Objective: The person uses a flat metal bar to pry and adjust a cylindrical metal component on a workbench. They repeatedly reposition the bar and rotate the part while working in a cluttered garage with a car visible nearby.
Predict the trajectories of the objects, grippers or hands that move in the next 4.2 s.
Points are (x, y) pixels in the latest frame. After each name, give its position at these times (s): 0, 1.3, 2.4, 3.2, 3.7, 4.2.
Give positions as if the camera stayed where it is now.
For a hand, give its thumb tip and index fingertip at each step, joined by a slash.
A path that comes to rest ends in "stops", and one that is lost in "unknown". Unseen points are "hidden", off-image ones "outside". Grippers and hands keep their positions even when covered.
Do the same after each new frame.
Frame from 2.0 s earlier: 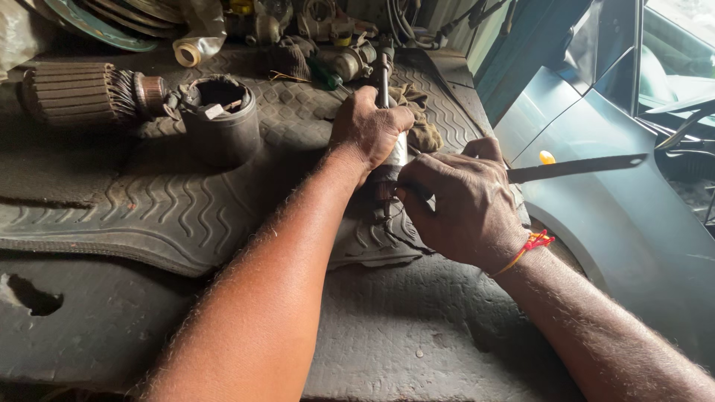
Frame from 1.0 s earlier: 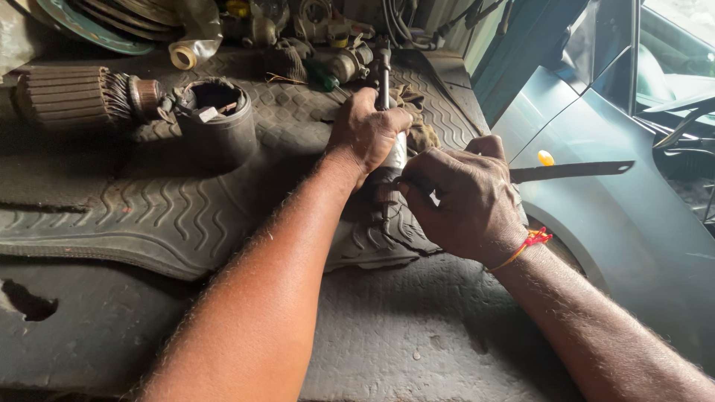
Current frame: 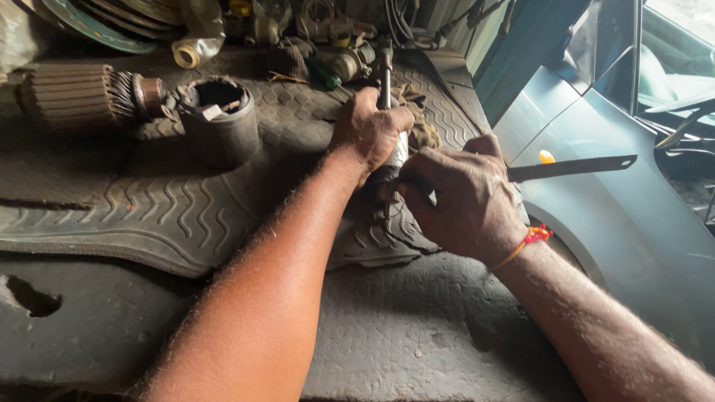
small motor armature with silver core: (391, 150) (390, 153) (375, 149) (381, 150) stops
flat metal hacksaw blade: (514, 174) (514, 178) (481, 191) (486, 189) (496, 190) (499, 191)
left hand: (406, 118)/(399, 115) (414, 120)/(403, 110) (385, 110)/(377, 111) (391, 113)/(384, 112) (398, 112)/(390, 108) (402, 113)/(395, 109)
right hand: (402, 189)/(411, 188) (402, 192)/(415, 193) (398, 190)/(397, 174) (393, 191)/(385, 185) (395, 193)/(387, 184) (394, 184)/(389, 177)

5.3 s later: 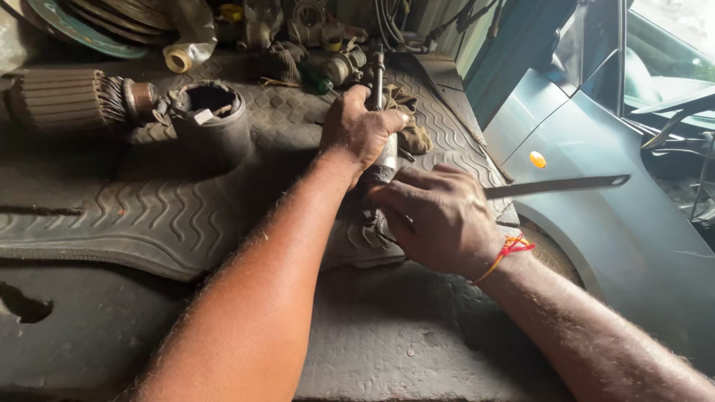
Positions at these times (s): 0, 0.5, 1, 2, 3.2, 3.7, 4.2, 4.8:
left hand: (403, 120)/(391, 110) (408, 122)/(391, 113) (410, 123)/(393, 112) (404, 114)/(378, 96) (409, 120)/(394, 110) (415, 120)/(388, 95) (414, 112)/(383, 89) (411, 116)/(381, 88)
right hand: (391, 213)/(377, 203) (396, 188)/(393, 180) (394, 186)/(391, 178) (397, 189)/(389, 183) (396, 188)/(396, 181) (395, 188)/(395, 181) (396, 185)/(394, 173) (394, 194)/(389, 186)

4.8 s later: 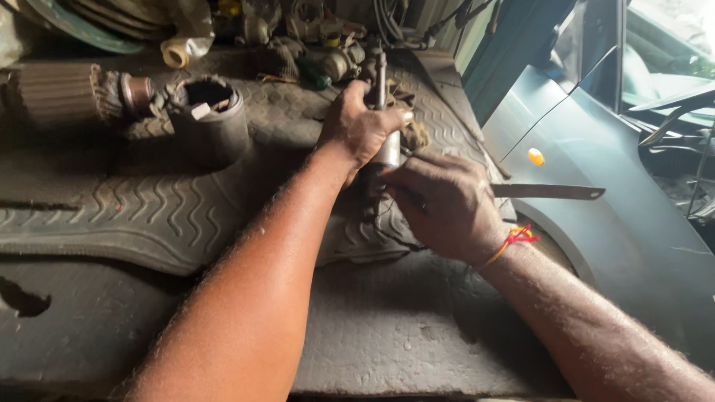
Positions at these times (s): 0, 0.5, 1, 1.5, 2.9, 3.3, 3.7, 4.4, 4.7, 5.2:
small motor armature with silver core: (383, 148) (381, 150) (382, 152) (382, 151) (388, 150) (387, 151) (380, 152) (375, 153) (369, 153) (362, 155)
flat metal hacksaw blade: (493, 190) (493, 187) (471, 189) (481, 191) (486, 190) (488, 190) (531, 111) (497, 204) (499, 210) (501, 213)
left hand: (408, 112)/(378, 84) (408, 114)/(385, 91) (403, 121)/(386, 100) (402, 118)/(381, 102) (412, 122)/(391, 99) (414, 128)/(392, 100) (407, 128)/(380, 103) (391, 106)/(381, 110) (382, 83)/(377, 104) (365, 88)/(383, 105)
right hand: (390, 190)/(386, 182) (393, 196)/(385, 188) (404, 176)/(391, 163) (393, 189)/(377, 181) (398, 187)/(380, 177) (397, 186)/(381, 178) (505, 110)/(519, 95) (430, 172)/(432, 167) stops

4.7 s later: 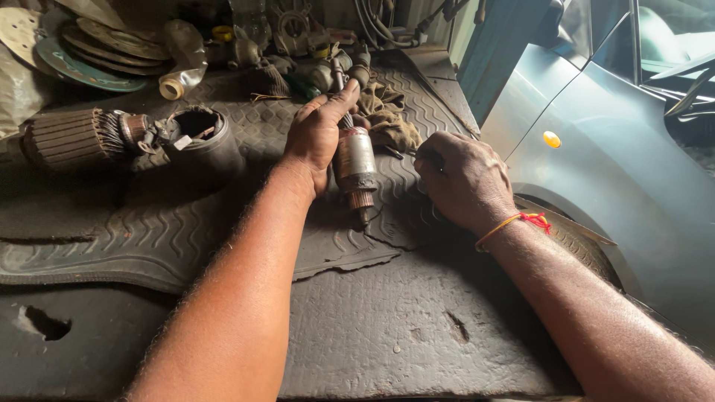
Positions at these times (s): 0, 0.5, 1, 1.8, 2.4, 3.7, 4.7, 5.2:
flat metal hacksaw blade: (498, 192) (502, 195) (505, 192) (480, 182) (440, 194) (450, 193) (443, 192) (440, 192)
left hand: (355, 80)/(356, 100) (342, 87)/(365, 101) (333, 88)/(345, 102) (342, 92)/(324, 95) (343, 90)/(344, 97) (348, 84)/(348, 90) (339, 87)/(347, 94) (335, 87)/(345, 95)
right hand: (419, 161)/(424, 157) (416, 162)/(422, 158) (419, 161)/(423, 154) (412, 157)/(389, 126) (374, 210)/(374, 195) (368, 218)/(375, 215) (371, 207)/(379, 199) (367, 207)/(375, 197)

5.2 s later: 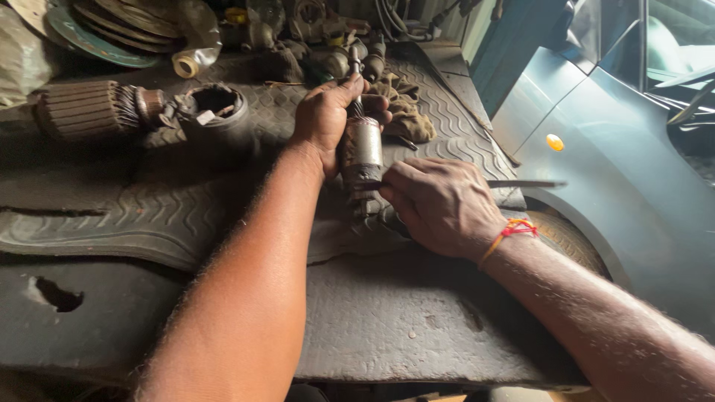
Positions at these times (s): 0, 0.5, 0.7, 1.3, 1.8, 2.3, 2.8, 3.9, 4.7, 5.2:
left hand: (358, 75)/(366, 84) (359, 75)/(368, 86) (357, 74)/(368, 84) (358, 73)/(370, 83) (358, 75)/(372, 85) (365, 71)/(370, 83) (362, 73)/(369, 82) (371, 77)/(375, 88) (360, 72)/(362, 80) (378, 85)/(378, 98)

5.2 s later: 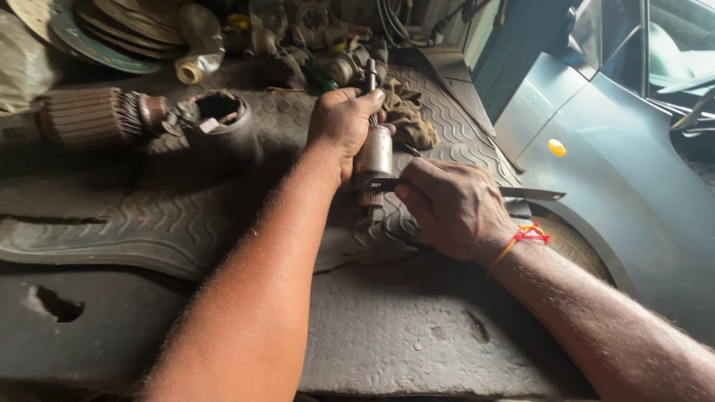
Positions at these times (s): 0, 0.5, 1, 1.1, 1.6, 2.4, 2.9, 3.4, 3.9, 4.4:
left hand: (382, 90)/(382, 104) (378, 88)/(381, 97) (381, 86)/(379, 97) (381, 86)/(380, 95) (379, 85)/(376, 95) (372, 85)/(375, 92) stops
right hand: (398, 192)/(412, 188) (394, 191)/(408, 189) (395, 194)/(405, 192) (396, 212)/(404, 206) (396, 203)/(408, 198) (394, 216)/(404, 212) (396, 207)/(408, 200) (398, 202)/(412, 198) (399, 202)/(409, 197) (396, 205)/(408, 203)

